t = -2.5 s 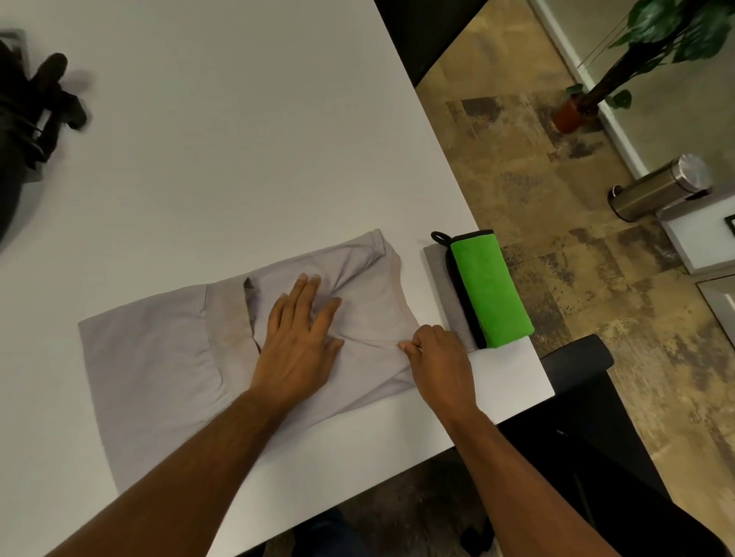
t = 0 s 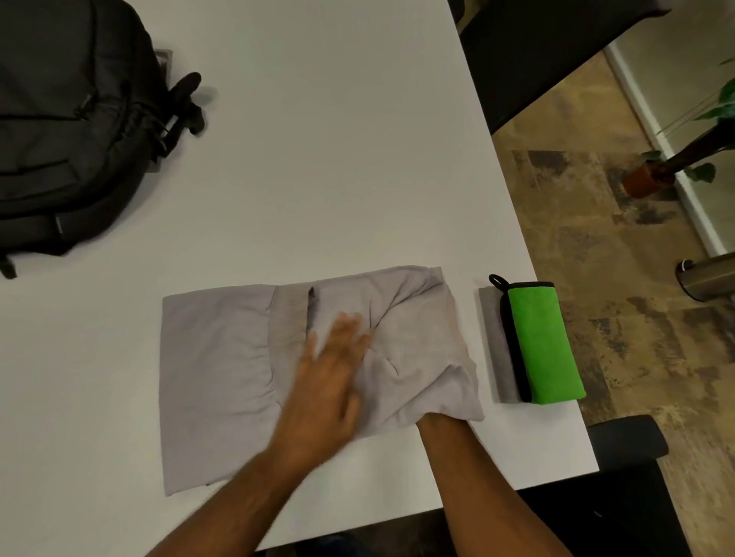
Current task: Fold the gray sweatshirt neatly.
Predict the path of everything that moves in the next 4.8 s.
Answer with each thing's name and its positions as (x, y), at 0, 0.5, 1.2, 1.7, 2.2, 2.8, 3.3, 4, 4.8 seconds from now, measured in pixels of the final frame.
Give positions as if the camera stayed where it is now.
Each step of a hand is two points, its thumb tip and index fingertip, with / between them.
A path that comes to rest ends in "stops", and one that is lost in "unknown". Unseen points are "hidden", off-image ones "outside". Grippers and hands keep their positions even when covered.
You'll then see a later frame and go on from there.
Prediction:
left hand: (343, 380)/(357, 325) (249, 331)/(260, 311) (190, 319)/(201, 325) (209, 437)/(216, 404) (178, 431)/(170, 415) (258, 393)/(230, 351) (259, 392)/(230, 350) (254, 392)/(228, 350) (249, 374)/(243, 342)

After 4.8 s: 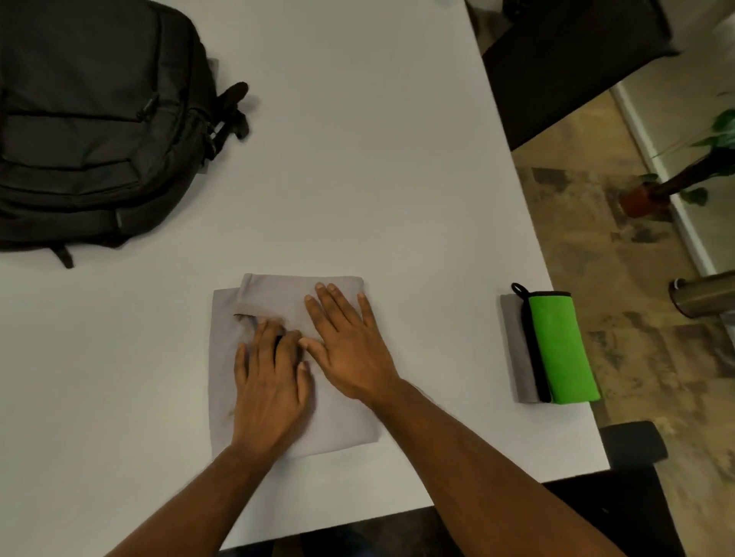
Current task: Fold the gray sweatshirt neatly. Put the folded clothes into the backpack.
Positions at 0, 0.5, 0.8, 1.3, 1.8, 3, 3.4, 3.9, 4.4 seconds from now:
folded green and gray towels: (552, 347) (552, 347) (555, 345) (529, 342) (449, 336) (324, 354) (310, 357) stops
left hand: (300, 365)/(292, 336) (449, 344)/(445, 311) (483, 355)/(476, 329) (477, 349)/(468, 327) (440, 323)/(424, 328) (307, 334)/(291, 321) (281, 339)/(256, 318) (289, 349)/(284, 308) (289, 350)/(273, 309)
right hand: (309, 336)/(315, 297) (475, 346)/(501, 318) (533, 341)/(586, 330) (497, 347)/(547, 328) (462, 339)/(479, 323) (326, 343)/(361, 330) (313, 342)/(360, 322) (304, 344)/(314, 304) (307, 344)/(314, 302)

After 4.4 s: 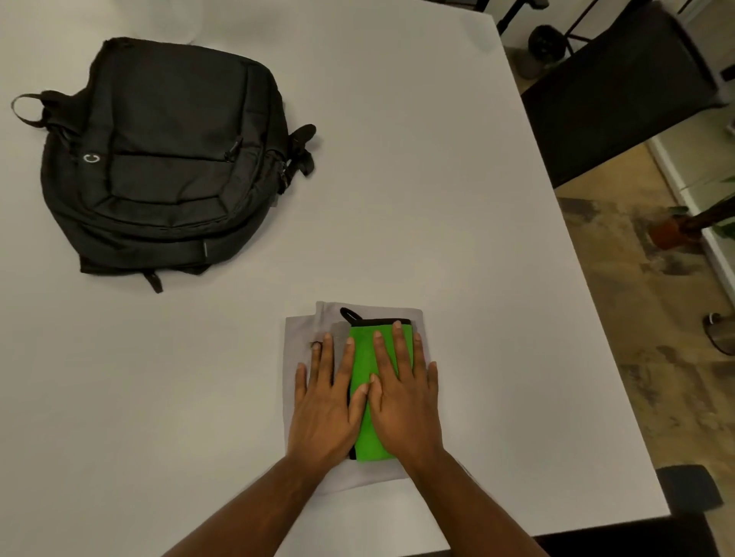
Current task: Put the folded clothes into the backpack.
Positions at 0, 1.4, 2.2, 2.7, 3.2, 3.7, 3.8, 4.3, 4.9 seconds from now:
gray sweatshirt: (358, 396) (543, 399) (550, 403) stops
folded green and gray towels: (379, 390) (579, 391) (587, 394) stops
black backpack: (167, 157) (167, 157) (167, 157) (167, 157) (168, 156) (176, 165) (188, 176) (293, 270) (381, 362)
left hand: (362, 380)/(346, 339) (573, 386)/(545, 345) (509, 394)/(507, 357) (294, 306)/(286, 275) (229, 234)/(212, 213) (232, 244)/(238, 240) (246, 254)/(253, 251) (347, 367)/(361, 355) (460, 460)/(459, 445)
right hand: (378, 374)/(384, 334) (571, 390)/(574, 362) (574, 397)/(580, 365) (417, 374)/(422, 351) (400, 381)/(417, 356) (402, 383)/(419, 353) (406, 385)/(421, 354) (429, 384)/(430, 358) (479, 377)/(478, 356)

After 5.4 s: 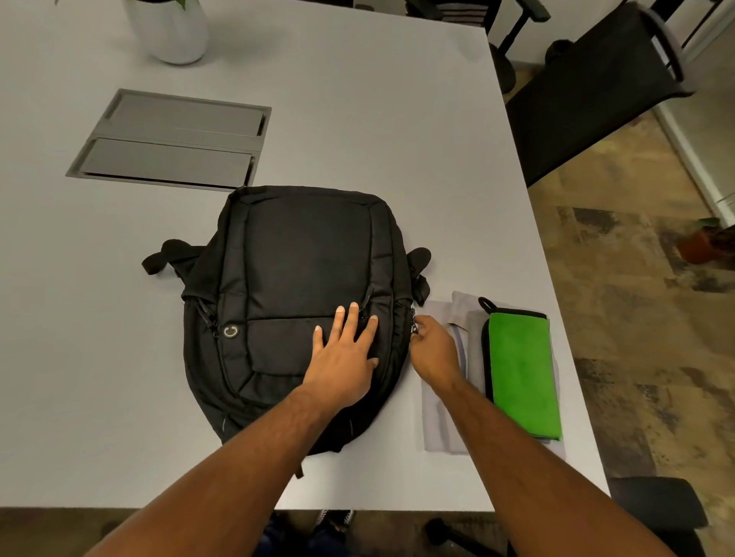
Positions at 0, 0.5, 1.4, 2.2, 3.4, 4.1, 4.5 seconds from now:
black backpack: (301, 312) (307, 315) (304, 309) (307, 310) (318, 308) (320, 308) (327, 308)
left hand: (374, 355)/(372, 311) (372, 355)/(371, 313) (374, 355)/(372, 312) (350, 405)/(335, 398) (247, 409)/(243, 414) (205, 409)/(204, 411) (160, 337)/(159, 342)
right hand: (420, 336)/(410, 324) (424, 358)/(416, 352) (352, 425)/(352, 425) (331, 428)/(335, 438) (297, 433)/(302, 407) (308, 428)/(296, 425) (311, 433)/(300, 427)

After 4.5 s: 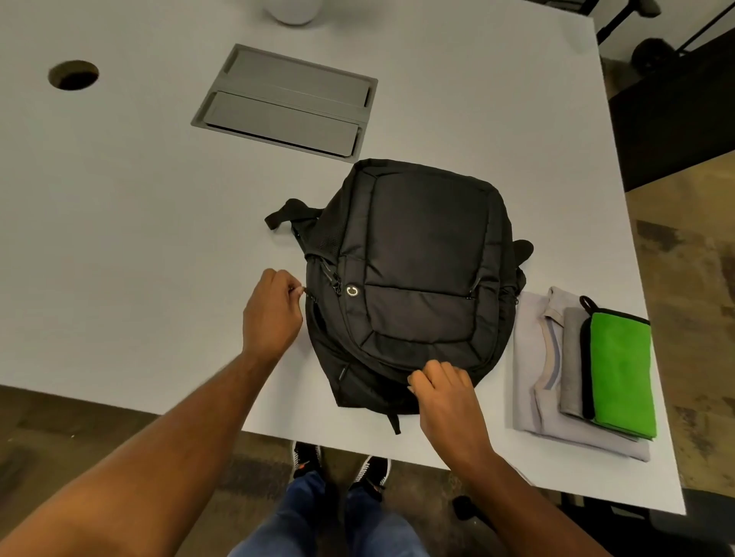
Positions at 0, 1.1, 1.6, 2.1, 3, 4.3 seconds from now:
folded green and gray towels: (613, 373) (613, 373) (613, 373) (613, 373) (607, 370) (596, 382)
black backpack: (413, 285) (407, 284) (412, 281) (418, 275) (418, 277) (419, 269)
left hand: (296, 288)/(297, 292) (399, 316)/(401, 314) (426, 328)/(422, 326) (435, 265)/(428, 269) (435, 316)/(434, 318) (546, 367)/(514, 342)
right hand: (420, 394)/(416, 387) (418, 372)/(422, 370) (471, 352)/(485, 342) (445, 380)/(465, 353) (608, 371)/(640, 391) (605, 383)/(620, 401)

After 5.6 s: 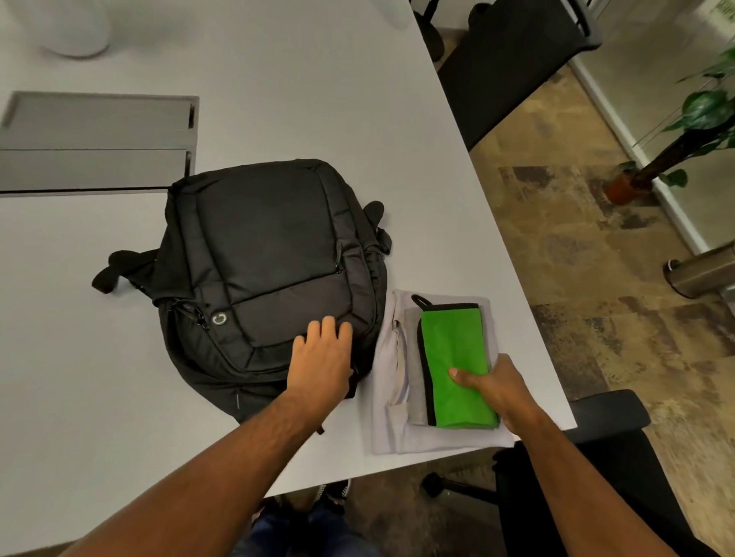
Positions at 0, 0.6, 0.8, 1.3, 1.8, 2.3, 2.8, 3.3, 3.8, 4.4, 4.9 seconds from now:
gray sweatshirt: (439, 377) (445, 365) (430, 379) (277, 341) (266, 300) (262, 287) (269, 283) (276, 292) (305, 322) (299, 302) (294, 301)
folded green and gray towels: (452, 366) (467, 411) (447, 424) (287, 370) (253, 309) (255, 273) (258, 259) (264, 264) (298, 291) (278, 263) (280, 262)
black backpack: (272, 287) (274, 291) (271, 291) (268, 270) (257, 240) (254, 228) (249, 222) (246, 223) (265, 253) (269, 247) (267, 244)
left hand: (348, 368)/(342, 337) (332, 275)/(326, 279) (336, 255)/(330, 257) (308, 194)/(306, 194) (309, 193)/(303, 194) (290, 161)/(285, 162) (297, 179)/(293, 179) (305, 169)/(296, 172) (333, 200)/(319, 200) (330, 136)/(315, 133) (337, 162)/(320, 159)
right hand: (448, 373)/(478, 363) (482, 413)/(480, 361) (477, 395)/(440, 356) (346, 334)/(294, 307) (300, 285)/(273, 255) (281, 276)/(273, 279) (254, 302)/(265, 265) (301, 318)/(309, 315) (339, 343)/(348, 346) (316, 317)/(326, 305) (264, 359)/(298, 368)

